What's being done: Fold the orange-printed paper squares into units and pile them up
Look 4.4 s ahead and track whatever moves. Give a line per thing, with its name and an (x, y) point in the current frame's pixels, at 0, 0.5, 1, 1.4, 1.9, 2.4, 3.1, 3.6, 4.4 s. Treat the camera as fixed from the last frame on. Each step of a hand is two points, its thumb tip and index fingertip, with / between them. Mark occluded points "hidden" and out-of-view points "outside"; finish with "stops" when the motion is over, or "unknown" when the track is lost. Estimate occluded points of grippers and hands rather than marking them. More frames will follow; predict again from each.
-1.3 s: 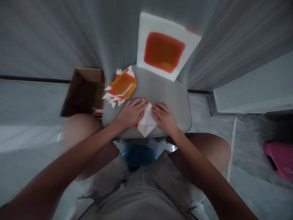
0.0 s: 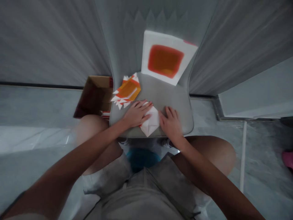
folded white and orange paper: (150, 120) (149, 119) (146, 118) (148, 118) (149, 119) (144, 114) (146, 124) (149, 125) (154, 118)
left hand: (150, 115)/(154, 105) (144, 108)/(149, 101) (142, 108)/(138, 109) (144, 105)/(142, 106) (143, 107)/(141, 106) (134, 108)/(131, 110) (143, 135)/(140, 135) (133, 146)/(130, 145) (142, 131)/(150, 125)
right hand: (160, 116)/(158, 111) (160, 109)/(157, 108) (150, 107)/(149, 107) (154, 105)/(152, 104) (151, 108)/(153, 105) (156, 110)/(154, 105) (157, 134)/(159, 126) (164, 121)/(159, 116) (155, 137)/(151, 128)

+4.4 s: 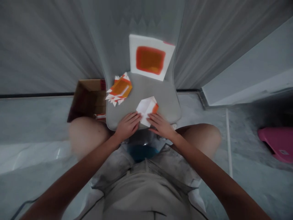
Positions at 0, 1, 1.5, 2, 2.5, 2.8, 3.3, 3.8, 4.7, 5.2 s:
left hand: (138, 124)/(144, 117) (139, 130)/(146, 123) (139, 129)/(145, 122) (139, 128)/(145, 120) (139, 129)/(146, 123) (142, 132)/(147, 123) (142, 131)/(147, 124) stops
right hand: (150, 128)/(145, 120) (147, 116)/(148, 116) stops

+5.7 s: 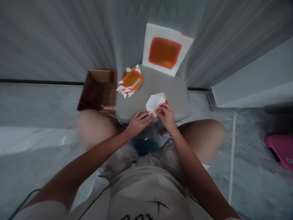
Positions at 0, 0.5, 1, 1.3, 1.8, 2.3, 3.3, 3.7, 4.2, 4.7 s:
folded white and orange paper: (156, 103) (156, 104) (156, 105) (156, 105) (155, 105) (156, 109) (156, 112) (157, 115) (157, 115) (156, 110)
left hand: (149, 123)/(154, 118) (148, 125)/(154, 118) (148, 125)/(155, 116) (148, 125)/(155, 116) (149, 122)/(154, 116) (149, 123)/(152, 119) (149, 123)/(153, 119) (147, 123)/(151, 118) (145, 120)/(148, 119) (146, 110)/(145, 110)
right hand: (156, 110)/(156, 110) (153, 123)/(153, 115) (161, 121)/(161, 113) (161, 121)/(162, 113) (169, 102)/(166, 98) (161, 116)/(164, 107) (169, 112)/(163, 104) (167, 121)/(165, 109) (169, 120)/(163, 117) (166, 111)/(165, 112)

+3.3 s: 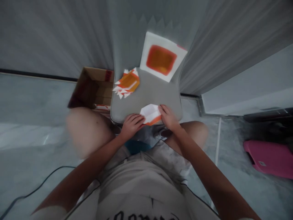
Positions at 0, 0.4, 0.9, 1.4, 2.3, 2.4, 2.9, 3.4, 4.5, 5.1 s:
folded white and orange paper: (151, 114) (151, 116) (151, 117) (150, 112) (148, 112) (147, 112) (146, 116) (147, 111) (147, 116) (150, 142)
left hand: (143, 124)/(147, 120) (141, 124)/(145, 120) (139, 121)/(142, 120) (141, 112)/(140, 111) (139, 114)/(139, 112) (139, 115)/(139, 113) (136, 121)/(140, 119) (137, 116)/(138, 114) (142, 123)/(146, 115) (147, 143)/(146, 145)
right hand: (162, 114)/(157, 107) (160, 123)/(159, 111) (162, 122)/(156, 119) (160, 114)/(159, 114) (158, 114)/(156, 113) (158, 114)/(155, 113) (155, 123)/(149, 117) (156, 117)/(154, 115) (150, 122)/(152, 111) (156, 133)/(155, 135)

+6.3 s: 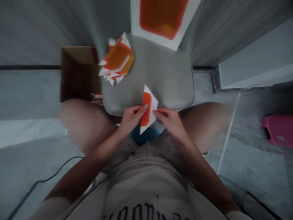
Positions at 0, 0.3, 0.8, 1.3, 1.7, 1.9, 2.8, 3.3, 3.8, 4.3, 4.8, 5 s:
folded white and orange paper: (148, 109) (153, 84) (150, 64) (148, 63) (156, 64) (158, 63) (142, 90) (147, 90) (146, 92) (150, 91) stops
left hand: (148, 106)/(148, 114) (151, 89)/(150, 96) (150, 74)/(148, 78) (149, 76)/(147, 80) (154, 82)/(152, 83) (155, 83)/(153, 85) (141, 67)/(143, 77) (144, 64)/(147, 71) (143, 64)/(145, 72) (145, 66)/(145, 79) (146, 72)/(146, 78) (147, 74)/(145, 79)
right hand: (153, 111)/(152, 113) (156, 87)/(156, 93) (152, 71)/(152, 77) (149, 74)/(149, 79) (155, 75)/(157, 80) (157, 77)/(159, 79) (147, 98)/(148, 99) (148, 78)/(147, 88) (148, 75)/(148, 85) (152, 73)/(152, 83) stops

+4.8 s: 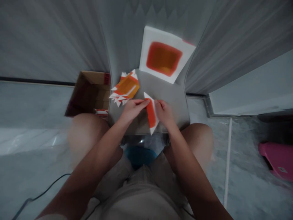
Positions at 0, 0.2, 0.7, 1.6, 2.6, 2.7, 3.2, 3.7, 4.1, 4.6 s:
folded white and orange paper: (152, 113) (151, 113) (152, 100) (150, 84) (155, 85) (157, 82) (159, 101) (145, 96) (151, 102) (152, 108)
left hand: (151, 100)/(149, 103) (150, 101)/(149, 104) (152, 93)/(149, 99) (150, 83)/(148, 89) (154, 91)/(150, 99) (155, 93)/(151, 101) (151, 108)/(147, 112) (141, 105)/(140, 109) (145, 110)/(142, 114) (144, 111)/(145, 113)
right hand: (155, 100)/(155, 108) (155, 100)/(154, 107) (156, 89)/(156, 98) (152, 85)/(153, 91) (156, 89)/(153, 95) (157, 89)/(155, 95) (159, 107)/(156, 114) (164, 134)/(159, 133) (172, 134)/(166, 131) (160, 110)/(157, 111)

